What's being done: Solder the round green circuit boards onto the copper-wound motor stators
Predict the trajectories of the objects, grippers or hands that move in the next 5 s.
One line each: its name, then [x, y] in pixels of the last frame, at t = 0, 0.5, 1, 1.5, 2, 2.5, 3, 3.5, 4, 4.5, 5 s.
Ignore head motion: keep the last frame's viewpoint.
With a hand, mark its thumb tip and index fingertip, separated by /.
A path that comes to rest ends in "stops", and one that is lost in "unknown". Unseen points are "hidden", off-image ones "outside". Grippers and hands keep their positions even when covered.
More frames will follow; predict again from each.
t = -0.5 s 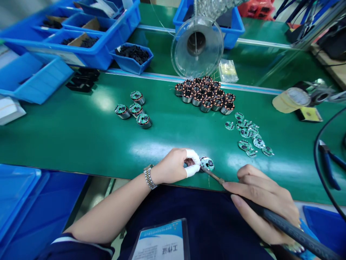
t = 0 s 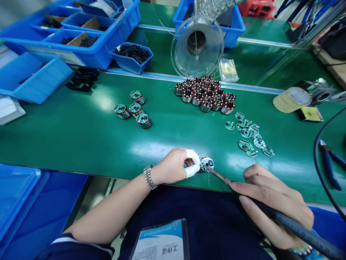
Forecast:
soldering iron: [273, 214] [230, 170] [231, 172] [227, 181] [225, 174] [223, 179] [248, 180] [286, 197] [282, 196] [281, 196] [286, 193]
stator topped with green circuit board: [207, 165] [206, 165] [208, 166] [210, 172] [209, 175] stops
left hand: [197, 167]/[199, 169] [197, 168]/[199, 169] [197, 176]/[201, 174] [206, 175]/[204, 179] [208, 170]/[203, 174] [206, 169]/[202, 174] [206, 168]/[203, 171] stops
right hand: [243, 196]/[229, 188] [214, 173]/[206, 155] [212, 174]/[206, 159] [207, 181]/[212, 164] [209, 166]/[203, 159] [211, 169]/[202, 163] [224, 171]/[222, 161] [250, 185]/[240, 179] [248, 185]/[237, 180] [248, 186]/[237, 179] [255, 184]/[246, 178]

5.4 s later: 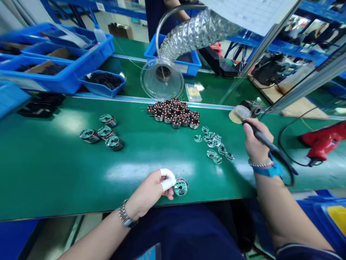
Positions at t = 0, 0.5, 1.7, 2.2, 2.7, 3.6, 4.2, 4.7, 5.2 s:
soldering iron: [261, 136] [235, 168] [223, 169] [214, 188] [203, 189] [200, 189] [199, 190] stops
stator topped with green circuit board: [181, 187] [181, 188] [181, 187] [181, 187] [185, 181] stops
left hand: [178, 181]/[176, 185] [177, 182]/[175, 185] [177, 181]/[175, 185] [177, 182]/[176, 185] [183, 185]/[179, 186] [180, 185]/[178, 190] [171, 189]/[176, 185] [176, 185]/[178, 189] [173, 188]/[177, 184]
right hand: [246, 126]/[247, 121] [218, 170]/[211, 171] [206, 171]/[200, 173] [195, 191]/[197, 178] [190, 189]/[187, 176] [187, 189]/[183, 177] stops

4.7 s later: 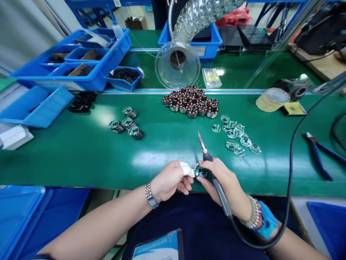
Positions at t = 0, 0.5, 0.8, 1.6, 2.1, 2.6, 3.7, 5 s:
left hand: [192, 174]/[193, 178] [189, 176]/[192, 172] [189, 178]/[193, 173] [188, 187]/[195, 176] [193, 190]/[199, 179] [192, 175]/[196, 163] [191, 171]/[188, 174] [191, 171]/[195, 171]

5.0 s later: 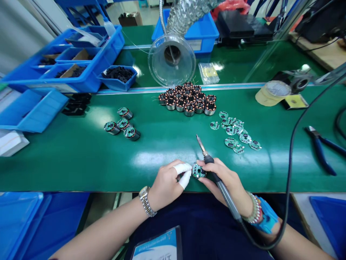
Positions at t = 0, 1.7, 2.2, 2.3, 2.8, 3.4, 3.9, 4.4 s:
soldering iron: [219, 182] [199, 149] [243, 142] [238, 143] [236, 153] [214, 176] [209, 178] [207, 177]
stator topped with green circuit board: [198, 170] [141, 126] stops
copper-wound motor stator: [210, 109] [192, 148] [192, 161] [192, 161] [192, 161] [190, 168] stops
round green circuit board: hidden hidden hidden hidden [219, 148] [195, 168] [191, 170] [189, 169]
right hand: [204, 179]/[200, 171] [200, 150]/[188, 146] [229, 145]/[231, 131] [227, 144]/[229, 131] [220, 156]/[222, 142] [203, 176]/[197, 163] [200, 177]/[190, 166] [198, 177]/[188, 165]

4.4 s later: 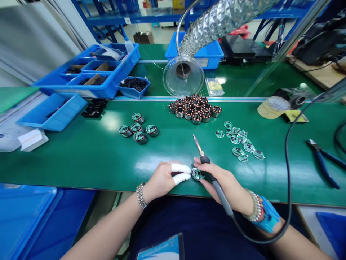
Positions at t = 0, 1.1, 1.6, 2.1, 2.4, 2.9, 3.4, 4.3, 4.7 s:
soldering iron: [214, 181] [211, 179] [241, 191] [245, 198] [244, 198] [244, 198] [248, 193] [219, 187] [222, 184]
left hand: [190, 177]/[192, 176] [196, 169]/[195, 172] [195, 171]/[194, 174] [195, 171]/[194, 174] [195, 170]/[195, 174] [194, 170]/[195, 173] [195, 170]/[195, 173] [193, 171]/[193, 175] [193, 171]/[198, 169]
right hand: [205, 181]/[196, 168] [202, 173]/[194, 168] [224, 185]/[215, 171] [223, 188]/[211, 183] [222, 188]/[211, 183] [221, 188]/[210, 184] [230, 189]/[222, 176] [204, 182]/[199, 169] [206, 183]/[200, 170]

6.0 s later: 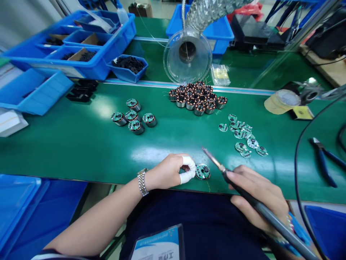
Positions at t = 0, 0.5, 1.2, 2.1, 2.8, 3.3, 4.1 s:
soldering iron: [255, 204] [257, 218] [266, 214] [227, 186] [227, 187] [225, 187] [218, 179]
left hand: [192, 174]/[194, 176] [191, 174]/[193, 176] [192, 174]/[193, 176] [202, 189]/[205, 188] [204, 184]/[207, 188] [198, 175]/[197, 178] [199, 175]/[199, 177]
right hand: [230, 191]/[223, 177] [230, 199]/[217, 194] [240, 200]/[229, 189] [210, 182]/[207, 169] [211, 182]/[208, 168] [210, 183]/[206, 170] [204, 171]/[197, 164]

